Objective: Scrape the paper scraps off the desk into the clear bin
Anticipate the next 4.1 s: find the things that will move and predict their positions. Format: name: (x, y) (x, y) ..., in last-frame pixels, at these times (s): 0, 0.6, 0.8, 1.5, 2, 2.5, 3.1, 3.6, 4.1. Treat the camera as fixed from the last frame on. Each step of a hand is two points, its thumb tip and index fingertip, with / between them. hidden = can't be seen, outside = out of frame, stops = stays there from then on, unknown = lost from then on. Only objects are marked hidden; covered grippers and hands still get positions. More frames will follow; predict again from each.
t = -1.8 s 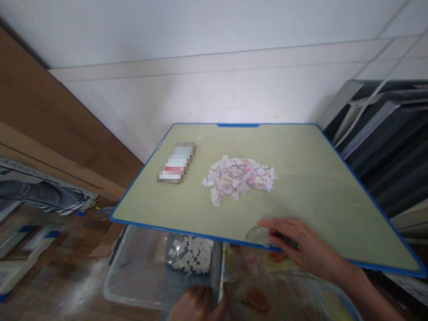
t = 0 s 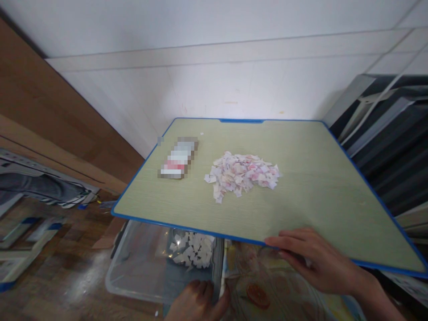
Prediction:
curved metal tweezers: (274, 254) (278, 246) (275, 246) (271, 251) (264, 264) (266, 261) (261, 258) stops
right hand: (284, 248)/(266, 241) (294, 250)/(273, 243) (295, 253)/(271, 247) (292, 256)/(269, 252) (292, 283)/(267, 271) (297, 275)/(272, 269) (291, 280)/(266, 267) (290, 283)/(266, 268) (285, 272)/(264, 267)

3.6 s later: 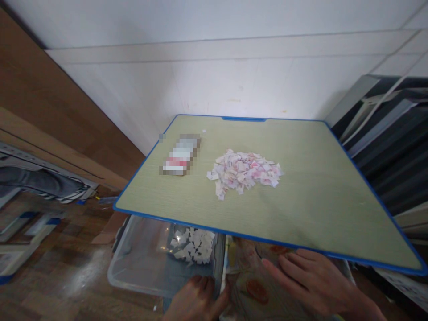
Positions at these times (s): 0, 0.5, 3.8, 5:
curved metal tweezers: (261, 257) (263, 257) (265, 209) (283, 204)
white paper scrap: hidden hidden (245, 212) (202, 218)
white paper scrap: hidden hidden (264, 190) (262, 201)
right hand: (291, 277)/(266, 264) (286, 267)/(265, 262) (273, 211)/(262, 203) (288, 204)/(277, 197)

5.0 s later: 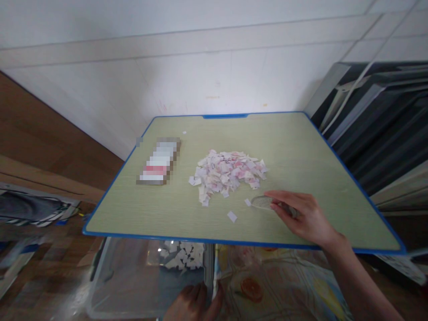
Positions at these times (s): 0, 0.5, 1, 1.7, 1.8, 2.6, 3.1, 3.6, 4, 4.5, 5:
curved metal tweezers: (269, 203) (248, 214) (206, 223) (204, 219) (198, 219) (220, 220) (270, 188) (272, 187) (266, 200) (260, 180) (264, 178)
white paper scrap: (248, 202) (232, 220) (213, 215) hidden hidden hidden hidden hidden hidden hidden hidden
left hand: (200, 301)/(221, 287) (202, 298)/(221, 287) (210, 307)/(221, 291) (212, 309)/(223, 291) (212, 309)/(223, 291) (209, 306)/(221, 290) unknown
right hand: (273, 203)/(262, 197) (254, 217)/(241, 211) (218, 228)/(202, 221) (217, 226)/(198, 219) (216, 227)/(196, 220) (232, 223)/(217, 216) (276, 191)/(269, 181) (277, 191)/(271, 181) (271, 201)/(262, 191) (262, 182)/(253, 175) (267, 182)/(258, 174)

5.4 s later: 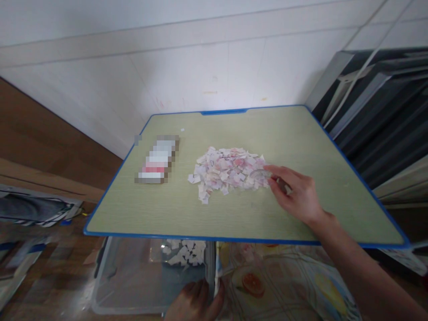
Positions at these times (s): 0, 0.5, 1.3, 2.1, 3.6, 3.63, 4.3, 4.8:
curved metal tweezers: (267, 176) (264, 186) (267, 187) (260, 185) (272, 187) (272, 187) (271, 185) (268, 189)
right hand: (270, 181)/(259, 172) (269, 187)/(257, 181) (274, 188)/(262, 182) (265, 189)/(254, 182) (279, 188)/(268, 183) (279, 188)/(268, 183) (279, 189)/(266, 182) (275, 190)/(263, 184)

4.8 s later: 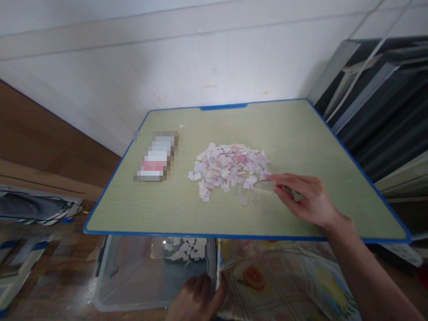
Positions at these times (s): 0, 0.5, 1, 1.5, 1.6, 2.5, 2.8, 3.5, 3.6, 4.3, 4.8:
curved metal tweezers: (270, 185) (268, 190) (274, 184) (263, 182) (269, 178) (263, 182) (263, 178) (264, 183) (263, 180) (256, 188) (255, 190)
right hand: (277, 187)/(265, 181) (277, 188)/(266, 183) (280, 186)/(269, 180) (271, 184)/(260, 176) (272, 182)/(262, 174) (271, 186)/(260, 179) (268, 185)/(257, 176) (267, 185)/(256, 179) (266, 184)/(255, 176) (263, 189)/(251, 181) (261, 191)/(249, 184)

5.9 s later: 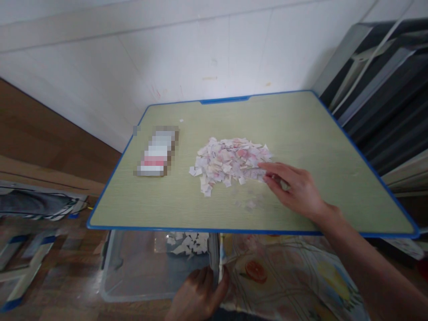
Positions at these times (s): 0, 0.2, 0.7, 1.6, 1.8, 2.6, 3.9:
curved metal tweezers: (262, 172) (258, 178) (260, 180) (258, 177) (257, 178) (255, 187) (258, 197)
white paper scrap: hidden hidden hidden (240, 192) (240, 192) (236, 195) (241, 208)
right hand: (264, 178)/(253, 169) (263, 180)/(252, 171) (266, 181)/(253, 175) (262, 181)/(251, 172) (263, 182)/(251, 173) (260, 188)/(247, 179) (260, 196)/(247, 192)

